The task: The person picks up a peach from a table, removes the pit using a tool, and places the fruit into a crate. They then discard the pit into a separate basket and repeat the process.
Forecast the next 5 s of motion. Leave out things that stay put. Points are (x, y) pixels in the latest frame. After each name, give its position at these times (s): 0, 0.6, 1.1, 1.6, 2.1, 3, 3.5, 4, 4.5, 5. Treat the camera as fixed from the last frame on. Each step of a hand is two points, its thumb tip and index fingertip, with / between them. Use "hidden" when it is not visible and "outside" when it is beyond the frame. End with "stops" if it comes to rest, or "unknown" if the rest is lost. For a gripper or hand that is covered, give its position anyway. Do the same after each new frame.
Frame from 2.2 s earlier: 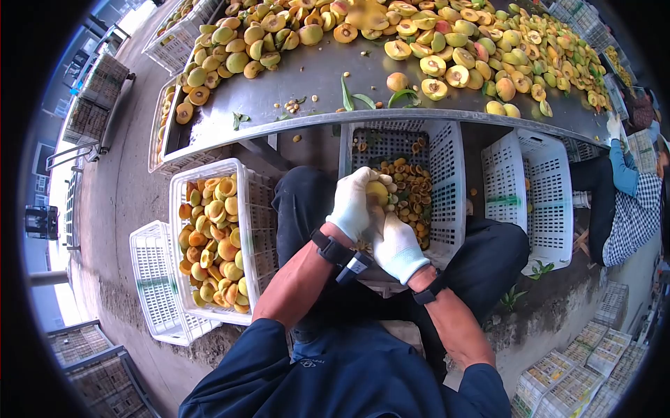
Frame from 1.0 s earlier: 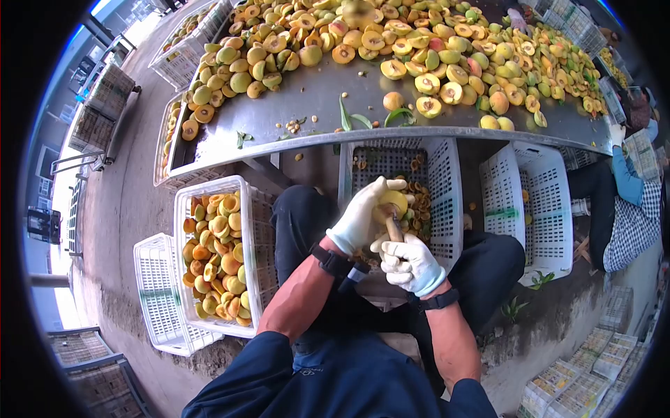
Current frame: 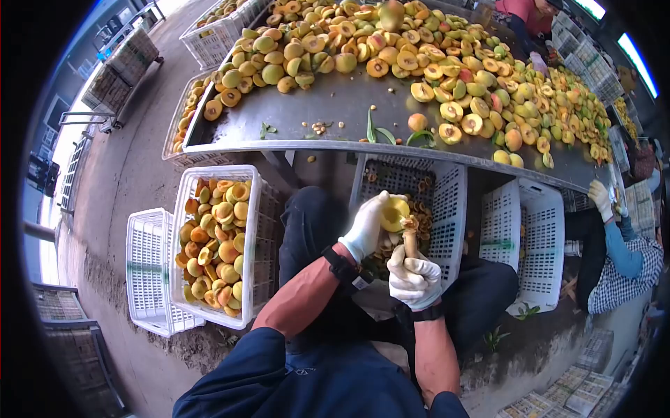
wooden-handled pitting tool: (409, 240) (401, 255) (387, 261) (372, 263) (379, 262) (387, 247) (380, 244) (377, 251) stops
yellow-green peach half: (394, 214) (268, 202) hidden hidden hidden hidden hidden hidden hidden hidden
orange peach half: (418, 122) (418, 122) (418, 122) (418, 122) (426, 126) (376, 228) (372, 228) (375, 233) (376, 229) (376, 234)
left hand: (386, 193)/(405, 203) (263, 200)/(270, 182) (228, 198)/(222, 198) (411, 129)/(408, 128) (423, 131)/(434, 129) (376, 210)/(397, 209) (371, 212)/(394, 209) (383, 219)/(398, 226) (376, 208)/(392, 218) (378, 216)/(390, 225)
right hand: (411, 258)/(395, 255) (399, 263)/(405, 262) (388, 269)/(393, 266) (378, 275)/(383, 271) (385, 275)/(388, 274) (382, 260)/(391, 262) (375, 261)/(384, 259) stops

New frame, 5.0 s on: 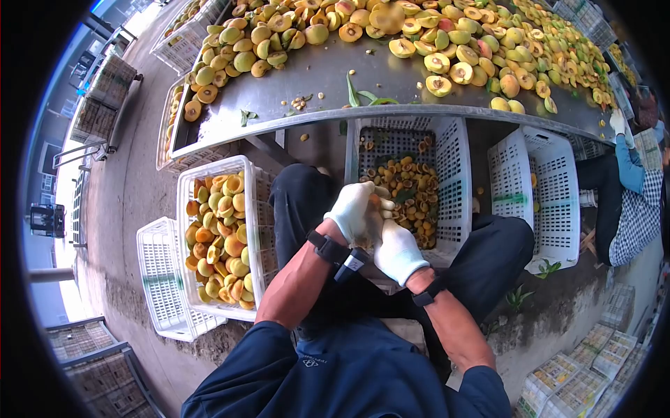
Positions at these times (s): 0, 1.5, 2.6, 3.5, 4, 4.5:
wooden-handled pitting tool: (376, 222) (385, 228) (412, 213) (386, 227) (397, 217) (401, 220)
large yellow peach half: (402, 47) (402, 47) (402, 47) (402, 47) (406, 49) (413, 74)
left hand: (372, 183)/(387, 191) (392, 174)/(409, 187) (219, 237)/(218, 231) (364, 72)/(354, 73) (407, 51)/(399, 42) (414, 66)/(406, 71)
right hand: (377, 236)/(381, 232) (383, 251)/(373, 254) (403, 225)/(400, 223) (380, 240)/(381, 244) (393, 224)/(394, 235) (393, 230)/(396, 244)

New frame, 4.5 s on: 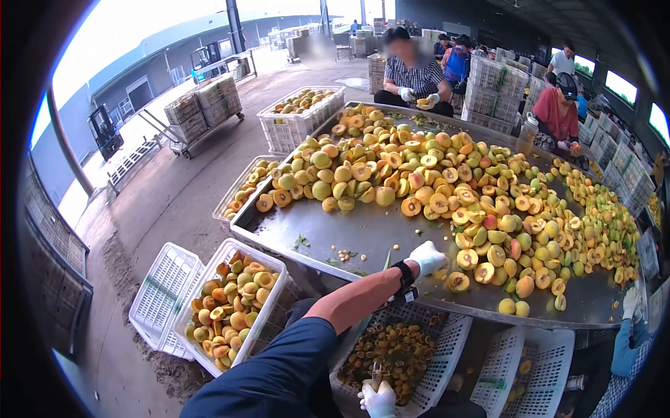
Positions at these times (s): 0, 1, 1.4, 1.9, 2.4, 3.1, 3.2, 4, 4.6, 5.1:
wooden-handled pitting tool: (377, 377) (395, 383) (378, 374) (379, 371) (391, 371) (374, 370) (381, 368) (375, 370) (372, 382) (375, 370)
large yellow peach half: (441, 268) (375, 349) (376, 357) (377, 357) (380, 345) (376, 353) (381, 354) (373, 358) (369, 367) (379, 350)
left hand: (443, 262)/(436, 263) (373, 333)/(395, 345) (376, 338)/(393, 352) (373, 338)/(392, 348) (374, 324)/(399, 337) (376, 328)/(394, 347) (375, 328)/(397, 344) (383, 337)/(393, 358) (386, 349)/(388, 367) (379, 347)/(387, 338)
right hand: (367, 382)/(364, 392) (379, 390)/(379, 388) (369, 381)/(374, 383) (367, 379)/(372, 382) (375, 378)/(374, 376) (362, 375)/(368, 375) (366, 376)/(369, 373) (365, 376)/(372, 376) (364, 390)/(370, 390) (359, 376)/(359, 376)

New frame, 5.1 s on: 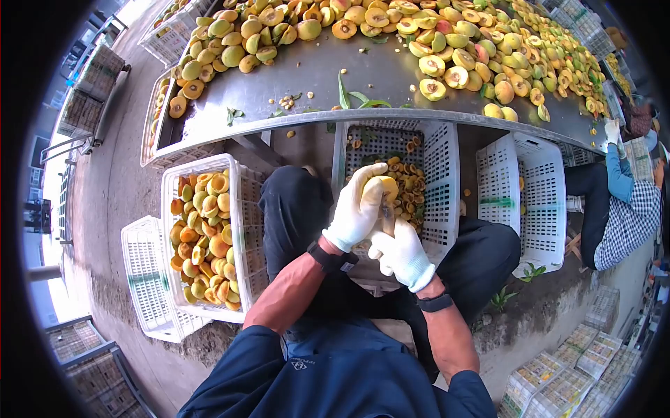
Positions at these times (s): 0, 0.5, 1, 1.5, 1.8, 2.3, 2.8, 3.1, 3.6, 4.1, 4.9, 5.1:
wooden-handled pitting tool: (387, 216) (386, 227) (396, 222) (392, 236) (391, 238) (388, 233) (387, 239) (386, 232) (413, 223) (410, 220) (379, 223) (372, 230)
large yellow peach half: (382, 189) (384, 197) (394, 195) (394, 209) (398, 209) (394, 205) (400, 208) (398, 206) (295, 212) (208, 218) hidden hidden
left hand: (382, 183)/(384, 170) (388, 186)/(389, 187) (396, 192)/(401, 176) (401, 206)/(404, 196) (400, 205)/(417, 190) (403, 193)/(413, 194) (409, 198)/(418, 205) (393, 183)/(411, 198) (385, 195)/(387, 170) (226, 219)/(199, 203) (220, 145)/(215, 160) (322, 89)/(312, 98)
right hand: (374, 232)/(373, 233) (374, 243)/(367, 245) (397, 235)/(382, 240) (403, 248)/(384, 253) (409, 252)/(388, 252) (393, 244)/(384, 250) (404, 253)/(395, 259) (401, 247)/(388, 251) (400, 227)/(399, 226) (401, 232)/(397, 229) (372, 239)/(372, 239) (365, 241)/(369, 243)

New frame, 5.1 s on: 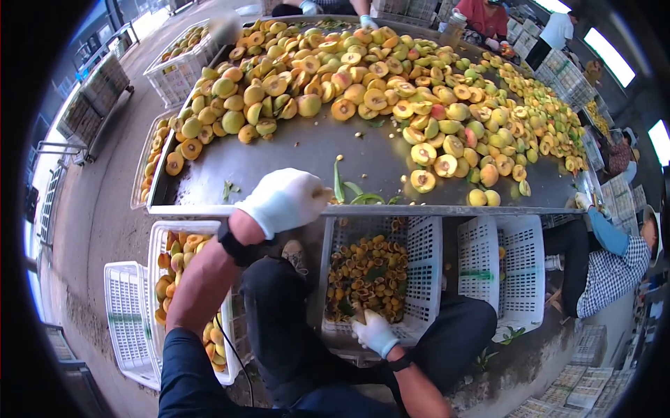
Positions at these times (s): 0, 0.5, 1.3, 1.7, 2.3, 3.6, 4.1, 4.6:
wooden-handled pitting tool: (359, 312) (360, 321) (391, 316) (387, 312) (381, 309) (369, 310) (375, 326) (369, 324)
yellow peach half with dark pit: (422, 181) (425, 169) (371, 256) (367, 287) (373, 294) (365, 292) (372, 307) (367, 299)
left hand: (325, 194)/(314, 200) (424, 186)/(429, 178) (362, 227)/(385, 251) (357, 268)/(382, 283) (368, 271)/(386, 292) (364, 272)/(382, 283) (383, 297)/(388, 300) (364, 286)/(381, 289)
right hand: (352, 323)/(356, 324) (360, 327)/(361, 325) (384, 323)/(385, 322) (379, 324)/(383, 323) (376, 318)/(382, 316) (359, 325)/(362, 323) (365, 340)/(365, 344) (355, 342)/(352, 344)

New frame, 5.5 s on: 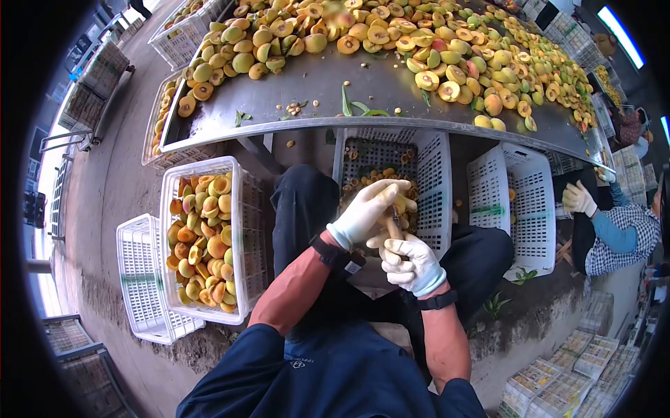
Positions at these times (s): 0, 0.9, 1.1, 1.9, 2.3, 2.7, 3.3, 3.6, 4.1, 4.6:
left hand: (396, 186)/(409, 193) (400, 195)/(404, 180) (402, 200)/(403, 179) (406, 201)/(409, 203) (408, 204)/(414, 201) (408, 207)/(411, 190) (409, 199)/(417, 193) (399, 192)/(410, 195) (386, 192)/(388, 180) (220, 218)/(224, 209)
right hand: (389, 242)/(376, 245) (402, 235)/(386, 241) (401, 238)/(397, 243) (404, 243)/(392, 249) (410, 247)/(398, 250) (406, 248)/(393, 252) (410, 247)/(400, 249) (411, 243)/(400, 246) (396, 236)/(400, 237) (386, 240)/(384, 238)

